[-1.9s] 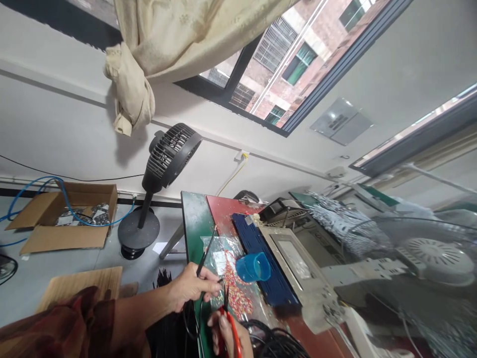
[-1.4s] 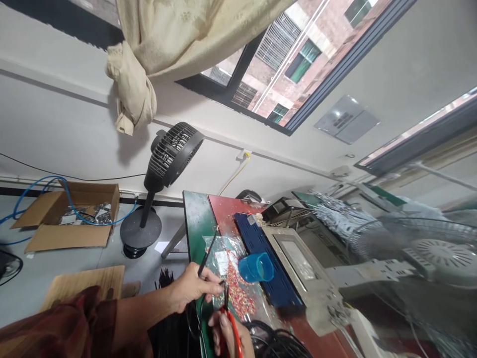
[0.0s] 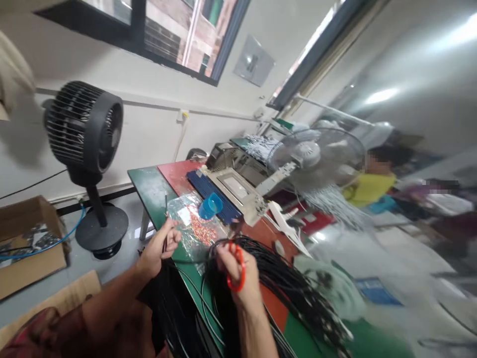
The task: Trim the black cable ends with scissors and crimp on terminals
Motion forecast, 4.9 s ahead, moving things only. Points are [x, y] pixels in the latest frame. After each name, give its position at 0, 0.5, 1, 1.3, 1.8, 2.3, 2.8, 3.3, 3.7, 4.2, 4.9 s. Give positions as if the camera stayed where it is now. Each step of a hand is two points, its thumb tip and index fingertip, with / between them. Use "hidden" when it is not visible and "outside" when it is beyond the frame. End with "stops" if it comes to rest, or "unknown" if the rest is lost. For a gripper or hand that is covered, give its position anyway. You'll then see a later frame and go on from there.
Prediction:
red-handled scissors: [237, 265] [245, 262] [252, 259] [211, 250] [212, 251] [201, 253] [201, 255] [202, 256] [207, 255] [212, 254] [213, 254]
black cable: [165, 239] [170, 250] [165, 243] [167, 243] [175, 245] [166, 235] [168, 232] [169, 232] [171, 237] [175, 242] [178, 246]
left hand: [174, 220]/[181, 226] [177, 223]/[178, 227] [187, 241]/[186, 238] [189, 241]/[189, 245] [195, 248]/[194, 255] [189, 229]/[188, 234] [191, 229]/[189, 234] [191, 229]/[189, 235] [193, 236]/[192, 236] [198, 247]/[197, 247] [199, 247]/[197, 252]

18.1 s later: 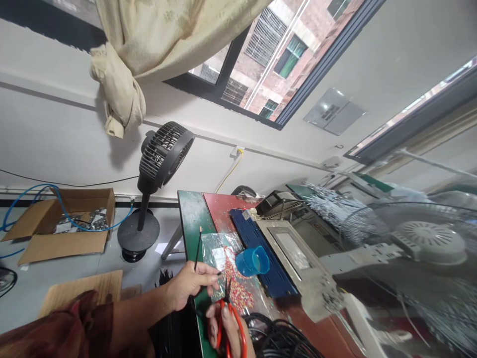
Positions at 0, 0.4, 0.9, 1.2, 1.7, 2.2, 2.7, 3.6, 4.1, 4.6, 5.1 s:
red-handled scissors: hidden [230, 326] [238, 327] [243, 328] [254, 329] [250, 322] [246, 322] [236, 310] [232, 315] [232, 314] [241, 316]
black cable: [196, 266] [201, 278] [193, 284] [202, 292] [210, 321] [209, 323] [204, 341] [184, 330] [189, 318] [189, 315] [188, 321]
black cable: [218, 276] [222, 292] hidden hidden hidden hidden hidden hidden hidden hidden hidden
left hand: [219, 278]/[220, 277] [226, 295]/[225, 289] [200, 247]/[218, 270] [226, 297]/[221, 322] [222, 344]/outside [223, 347]/outside [230, 315]/[222, 310] [222, 272]/[220, 276] [226, 280]/[224, 279] [223, 279]/[225, 278] [230, 283]/[227, 282]

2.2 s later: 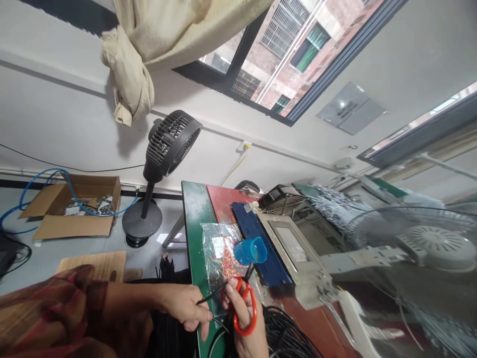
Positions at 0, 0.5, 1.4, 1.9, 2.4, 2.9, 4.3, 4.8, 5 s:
red-handled scissors: [244, 301] [239, 301] [231, 291] [227, 294] [227, 294] [235, 296] [238, 302] stops
black cable: [205, 299] [200, 313] [182, 302] [186, 294] [187, 291] [186, 296] [189, 318] stops
left hand: [216, 320]/[206, 348] [225, 291]/[218, 289] [220, 256]/[218, 259] [223, 263]/[222, 263] [221, 263]/[222, 262] [226, 266]/[224, 266] [231, 282]/[220, 289] [229, 288]/[226, 298] [229, 284]/[227, 293]
right hand: [229, 284]/[228, 287] [221, 289]/[222, 288] [221, 284]/[215, 282] [217, 283]/[214, 295] [217, 280]/[214, 296] [226, 278]/[224, 300] [235, 283]/[229, 302] stops

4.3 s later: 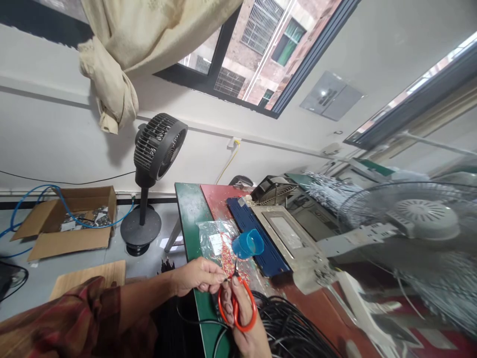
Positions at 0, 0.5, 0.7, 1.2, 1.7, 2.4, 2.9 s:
left hand: [227, 278]/[218, 287] [226, 283]/[225, 294] [226, 279]/[226, 289] [226, 276]/[226, 284] [225, 271]/[222, 279] [225, 272]/[222, 280] [224, 274]/[217, 282]

